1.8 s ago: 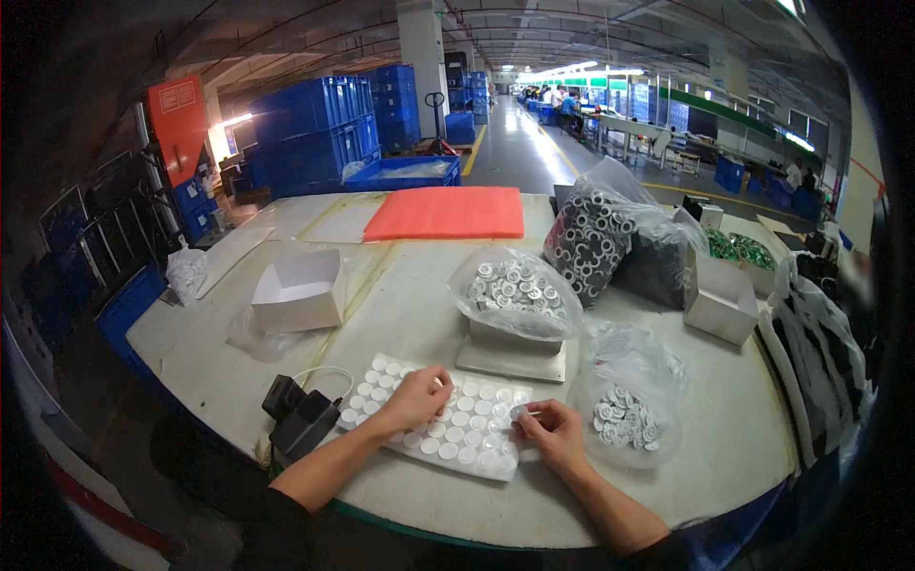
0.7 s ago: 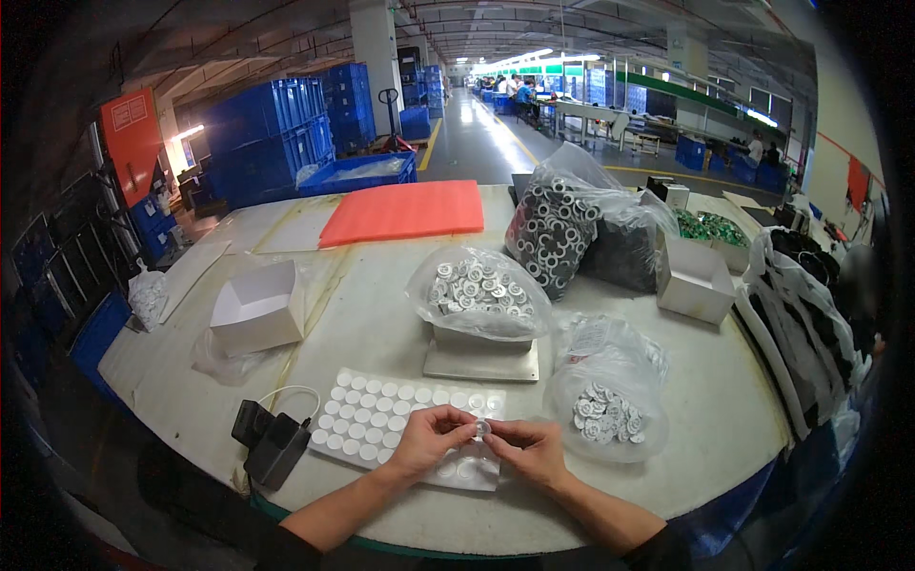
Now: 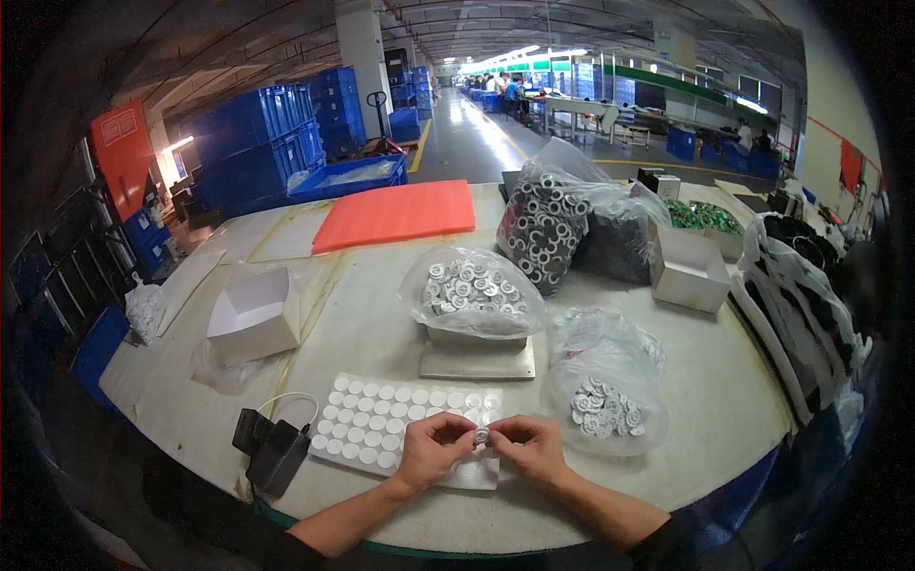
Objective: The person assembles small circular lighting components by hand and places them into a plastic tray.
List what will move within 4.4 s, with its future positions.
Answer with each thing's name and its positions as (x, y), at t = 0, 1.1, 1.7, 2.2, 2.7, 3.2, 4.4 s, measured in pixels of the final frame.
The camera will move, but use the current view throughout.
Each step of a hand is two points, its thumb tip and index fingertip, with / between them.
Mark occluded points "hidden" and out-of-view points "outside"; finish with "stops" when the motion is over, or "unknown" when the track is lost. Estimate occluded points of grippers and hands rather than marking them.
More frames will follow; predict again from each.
small silver disc: (480, 435) (479, 447) (448, 412) (445, 378) (452, 260) hidden hidden
thin white adhesive ring: (480, 435) hidden (448, 412) (445, 378) hidden hidden hidden
left hand: (474, 432)/(474, 429) (479, 442)/(477, 443) (453, 416)/(451, 412) (445, 380)/(443, 371) (453, 262)/(447, 248) (430, 390)/(431, 381) (452, 426)/(444, 421)
right hand: (493, 433)/(491, 427) (480, 449)/(489, 453) (579, 415)/(581, 403) (609, 386)/(609, 385) (591, 383)/(593, 378) (572, 395)/(568, 396) (537, 437)/(540, 435)

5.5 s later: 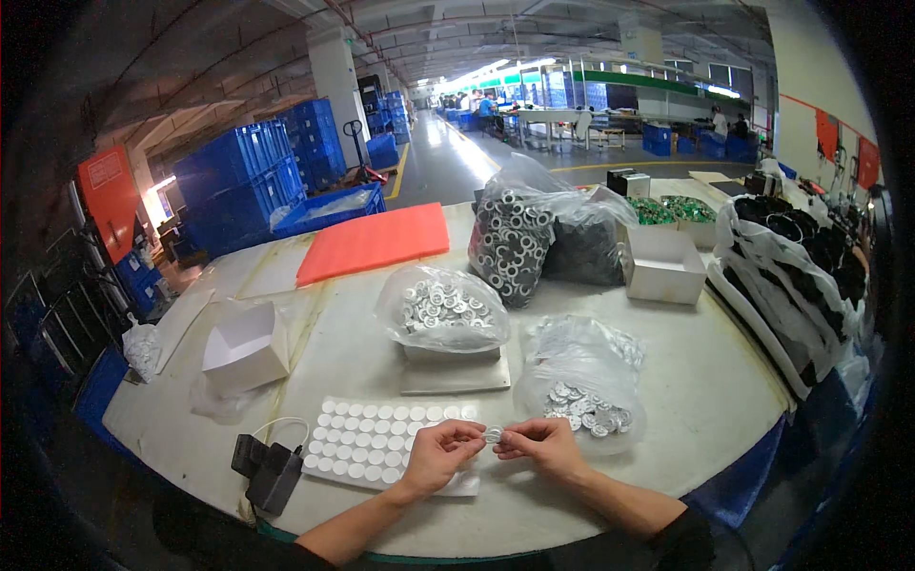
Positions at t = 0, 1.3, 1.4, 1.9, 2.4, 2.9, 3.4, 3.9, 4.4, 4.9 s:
small silver disc: (493, 435) (494, 463) (494, 459) (494, 465) (495, 448) (444, 410) (460, 280) hidden hidden hidden
small silver disc: hidden hidden hidden hidden hidden hidden hidden hidden (559, 411) (495, 424)
thin white adhesive ring: (490, 435) (493, 463) (492, 459) (494, 453) (495, 448) hidden hidden hidden hidden hidden
left hand: (480, 440)/(481, 435) (489, 464)/(488, 458) (490, 459)/(491, 452) (494, 465)/(492, 459) (492, 456)/(491, 444) (450, 412)/(451, 408) (462, 280)/(449, 281) (467, 309)/(461, 304) (395, 391)/(394, 384) (442, 427)/(437, 426)
right hand: (508, 434)/(501, 433) (501, 461)/(505, 459) (499, 460)/(501, 457) (499, 467)/(501, 461) (500, 450)/(501, 449) (552, 418)/(561, 418) (551, 430)/(552, 420) (553, 422)/(559, 412) (560, 416)/(559, 412) (501, 420)/(497, 418)

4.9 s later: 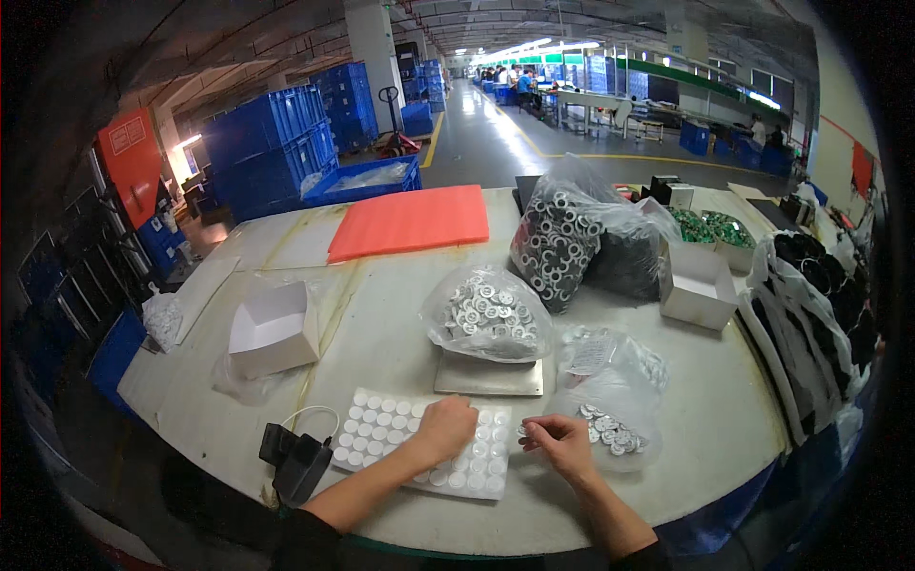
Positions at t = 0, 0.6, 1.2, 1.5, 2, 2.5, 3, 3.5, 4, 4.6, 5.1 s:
small silver disc: (523, 430) (511, 432) (508, 430) (509, 427) (505, 435) (491, 452) (497, 441) (512, 442) (525, 447) (517, 501) (447, 497)
thin white adhesive ring: hidden (471, 419) (435, 401) (497, 426) (504, 435) (491, 452) (497, 441) (512, 442) (525, 447) (517, 501) (447, 497)
left hand: (470, 425)/(465, 423) (476, 422)/(466, 416) (428, 392)/(431, 396) (492, 428)/(492, 423) (496, 434)/(495, 429) (491, 448)/(493, 443) (499, 443)/(500, 435) (503, 446)/(506, 434) (515, 448)/(517, 440) (515, 506)/(516, 496) (458, 499)/(456, 494)
right hand: (530, 427)/(525, 423) (520, 433)/(514, 429) (521, 429)/(514, 428) (523, 428)/(517, 430) (516, 441)/(512, 437) (500, 452)/(501, 445) (506, 441)/(503, 432) (522, 438)/(521, 432) (526, 445)/(529, 443) (532, 496)/(528, 504) (612, 446)/(619, 434)

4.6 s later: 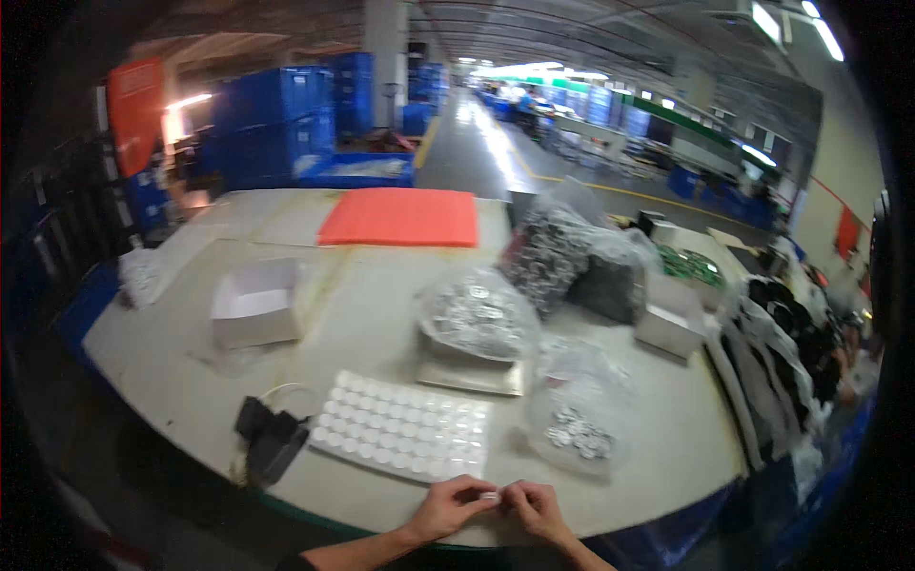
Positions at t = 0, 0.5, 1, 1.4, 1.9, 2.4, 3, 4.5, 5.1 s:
small silver disc: (493, 495) (424, 486) (497, 309) hidden hidden hidden hidden hidden hidden
small silver disc: hidden hidden hidden (569, 434) (494, 429) (493, 443) (479, 450) (470, 464) (476, 468)
thin white adhesive ring: (493, 495) (424, 486) hidden hidden hidden hidden hidden hidden hidden
thin white adhesive ring: hidden hidden hidden hidden hidden hidden (402, 438) (470, 464) hidden
left hand: (492, 500)/(493, 490) (435, 489)/(433, 485) (501, 309)/(491, 305) (456, 348)/(455, 343) (418, 475)/(414, 466) (407, 475)/(404, 473) (396, 438)/(397, 440) (467, 462)/(469, 453) (474, 467)/(475, 462)
right hand: (508, 491)/(503, 499) (582, 452)/(589, 442) (563, 437)/(567, 434) (574, 434)/(576, 432) (503, 427)/(499, 427) (504, 440)/(499, 438) (487, 454)/(481, 449) (475, 465)/(476, 463) (481, 471)/(481, 464)

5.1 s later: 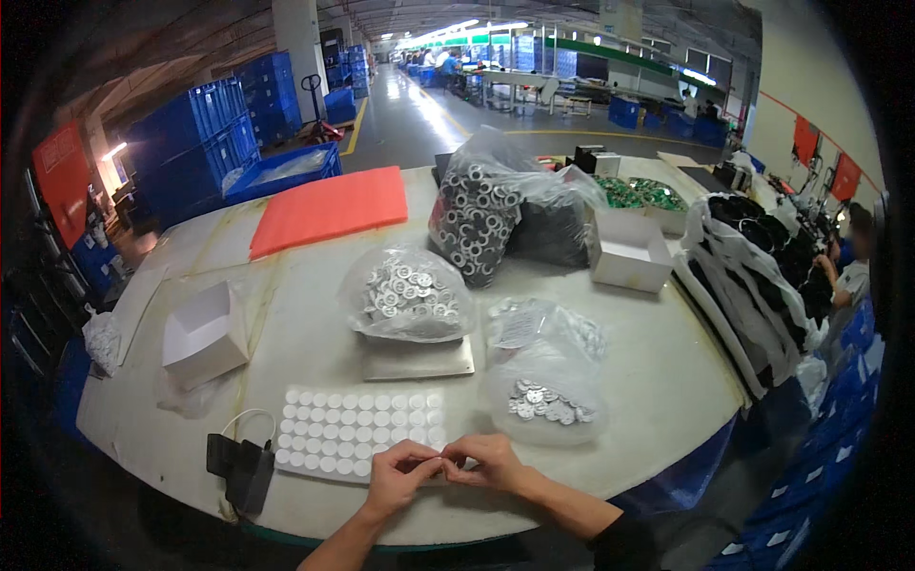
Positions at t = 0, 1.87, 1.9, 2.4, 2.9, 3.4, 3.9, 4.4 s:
small silver disc: hidden (455, 407) (452, 408) (446, 421) (431, 436) stops
thin white adhesive ring: hidden hidden hidden hidden (371, 445) (384, 449) (362, 443) (423, 433)
left hand: (439, 460)/(439, 454) (382, 386)/(379, 380) (376, 412)/(373, 406) (389, 469)/(388, 466) (373, 445)/(373, 447) (389, 462)/(379, 449) (365, 449)/(361, 445) (414, 437)/(413, 434)
right hand: (446, 463)/(444, 456) (464, 409)/(459, 405) (465, 408)/(458, 403) (459, 418)/(450, 415) (441, 436)/(438, 434) stops

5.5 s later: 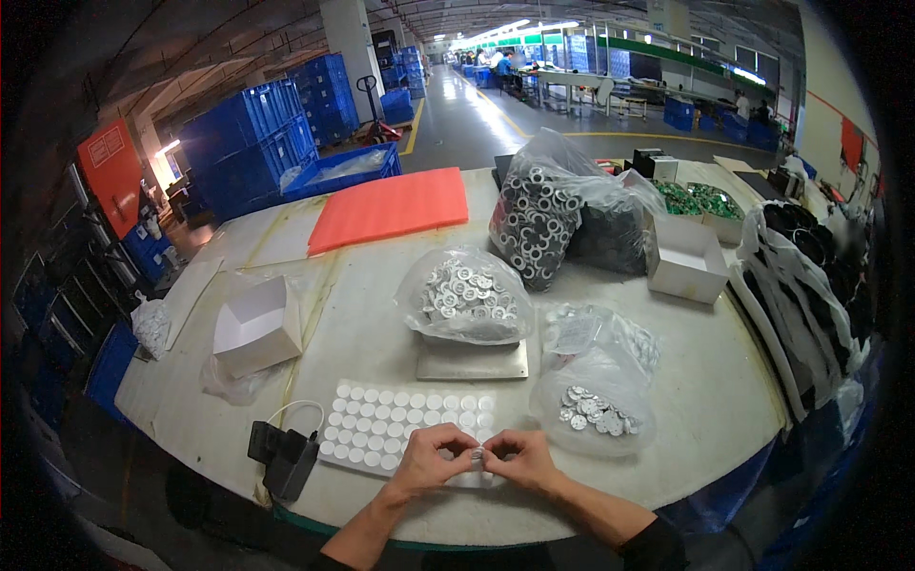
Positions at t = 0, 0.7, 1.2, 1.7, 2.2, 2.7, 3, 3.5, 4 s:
small silver disc: (478, 454) (481, 451) (447, 449) (455, 426) (461, 272) hidden hidden hidden hidden
small silver disc: hidden hidden hidden (496, 431) (488, 430) (490, 425) (481, 439) (475, 440) (473, 441)
thin white adhesive ring: (478, 454) (481, 451) (447, 449) (455, 426) (461, 272) hidden hidden hidden hidden
left hand: (474, 452)/(474, 445) (481, 449)/(477, 449) (457, 448)/(452, 449) (455, 433)/(457, 423) (462, 274)/(454, 268) (414, 431)/(409, 425) (436, 439)/(430, 439) (433, 438)/(423, 436) (416, 430)/(412, 432)
right hand: (483, 456)/(486, 452) (488, 451)/(487, 443) (579, 426)/(587, 419) (497, 437)/(496, 429) (489, 439)/(491, 433) (494, 428)/(493, 424) (488, 442)/(488, 436) (482, 444)/(479, 439) (481, 444)/(477, 440)

